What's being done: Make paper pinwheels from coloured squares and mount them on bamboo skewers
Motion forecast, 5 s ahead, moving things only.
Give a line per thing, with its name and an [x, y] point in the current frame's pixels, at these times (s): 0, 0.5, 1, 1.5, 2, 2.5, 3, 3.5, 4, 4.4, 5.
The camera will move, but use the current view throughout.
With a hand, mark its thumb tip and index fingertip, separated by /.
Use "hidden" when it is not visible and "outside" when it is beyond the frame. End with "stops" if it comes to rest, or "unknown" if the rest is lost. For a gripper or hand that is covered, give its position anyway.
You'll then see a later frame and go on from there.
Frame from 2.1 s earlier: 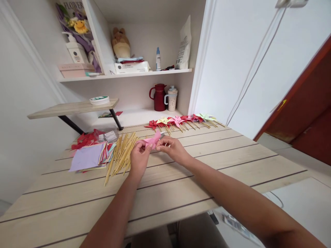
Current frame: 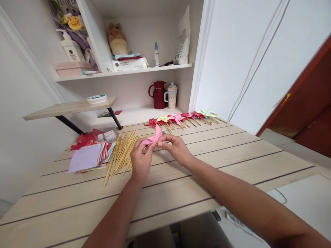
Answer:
pink paper pinwheel: [154, 138] [155, 136] [158, 137] [156, 140] [157, 138] [157, 139] [157, 140] [161, 138] [160, 138] [158, 141] [162, 136]
left hand: [154, 143]/[154, 145] [152, 142]/[153, 144] [152, 142]/[153, 143] [151, 143]/[151, 142] [152, 142]/[151, 142] [152, 142]/[152, 142] [151, 143]/[152, 146] [155, 144]/[157, 146] [153, 142]/[152, 142] [155, 143]/[154, 144] [150, 139]/[149, 137]
right hand: [157, 144]/[160, 145] [155, 142]/[160, 143] [156, 143]/[162, 124] [156, 143]/[157, 144] [156, 142]/[157, 143] [157, 142]/[157, 142] [156, 141]/[157, 141] [159, 141]/[160, 142] [158, 139]/[157, 141] [158, 140]/[162, 143] [161, 137]/[163, 137]

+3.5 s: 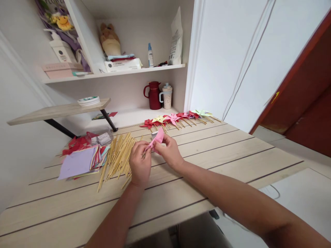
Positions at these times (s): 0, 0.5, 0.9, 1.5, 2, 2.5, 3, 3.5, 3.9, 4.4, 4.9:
pink paper pinwheel: [156, 140] [154, 140] [152, 143] [156, 138] [151, 145] [152, 151] [154, 152] [162, 137] stops
left hand: [150, 146]/[151, 148] [147, 144]/[146, 144] [149, 145]/[148, 146] [144, 141]/[143, 139] [149, 145]/[149, 145] [152, 148]/[153, 145] [152, 150]/[157, 144] [108, 144]/[110, 140] [109, 145]/[112, 142] [121, 150]/[122, 151] [123, 154]/[121, 156]
right hand: [153, 143]/[154, 143] [152, 141]/[152, 142] [152, 142]/[156, 144] [156, 138]/[158, 139] [156, 143]/[158, 145] [161, 144]/[157, 148] [161, 143]/[157, 147] [165, 135]/[165, 137] [163, 137]/[164, 139] stops

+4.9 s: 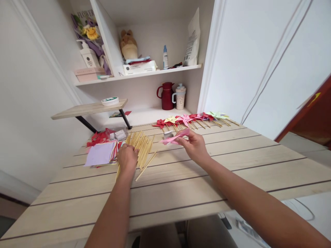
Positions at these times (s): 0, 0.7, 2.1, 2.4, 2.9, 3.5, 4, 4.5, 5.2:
pink paper pinwheel: [175, 138] [174, 139] [173, 147] [172, 148] [172, 149] [172, 148] [172, 148] [173, 146] [174, 145]
left hand: [137, 150]/[135, 151] [131, 145]/[133, 147] [164, 144]/[167, 145] [165, 146]/[168, 144] [166, 147]/[166, 144] [163, 145]/[167, 144] [164, 146]/[166, 155] [167, 146]/[167, 153] [166, 142]/[167, 149]

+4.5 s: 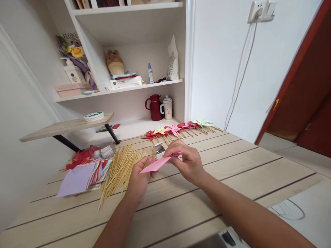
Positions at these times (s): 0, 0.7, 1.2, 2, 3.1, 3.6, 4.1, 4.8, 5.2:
pink paper pinwheel: [160, 163] [161, 161] [172, 136] [160, 160] stops
bamboo skewer: [153, 157] [152, 155] [151, 155] [146, 156] [151, 159] [151, 162] stops
left hand: [156, 161]/[156, 170] [154, 158]/[155, 166] [153, 157]/[153, 158] [150, 155]/[151, 158] [152, 163]/[154, 157] [151, 163]/[155, 158] [149, 164]/[156, 166] [149, 164]/[157, 162] [149, 164]/[157, 160]
right hand: [166, 156]/[165, 159] [166, 156]/[166, 158] [173, 138]/[174, 139] [164, 156]/[164, 158] [165, 155]/[166, 157] [167, 155]/[166, 156] [165, 155]/[166, 156] [166, 154]/[166, 157] [168, 155]/[166, 157]

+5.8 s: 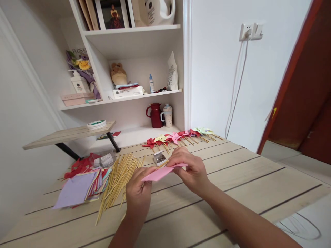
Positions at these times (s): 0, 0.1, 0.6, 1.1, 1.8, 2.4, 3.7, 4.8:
left hand: [150, 174]/[160, 169] [150, 174]/[159, 169] [150, 174]/[159, 169] [150, 174]/[159, 170] [151, 173]/[159, 168] [150, 174]/[159, 167] [144, 179]/[152, 176] [146, 181]/[155, 173]

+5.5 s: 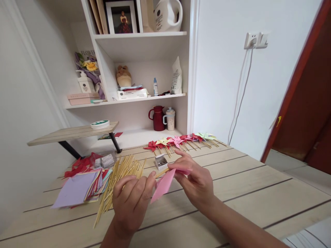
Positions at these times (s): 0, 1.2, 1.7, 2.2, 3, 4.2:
pink paper pinwheel: [167, 181] [159, 158] [155, 156] [144, 154] [157, 160] [160, 155]
bamboo skewer: [156, 176] [149, 175] [148, 174] [141, 174] [152, 179] [157, 181]
small metal thumbtack: hidden [159, 158] [155, 156] [144, 154] [158, 159] [161, 155]
left hand: [150, 185]/[156, 177] [150, 170]/[154, 167] [153, 167]/[153, 164] [146, 164]/[145, 165] [156, 169]/[151, 170] unknown
right hand: [173, 170]/[168, 169] [184, 150]/[181, 139] [180, 149]/[176, 146] [155, 176]/[160, 180] [148, 187]/[150, 188] [154, 190]/[156, 188]

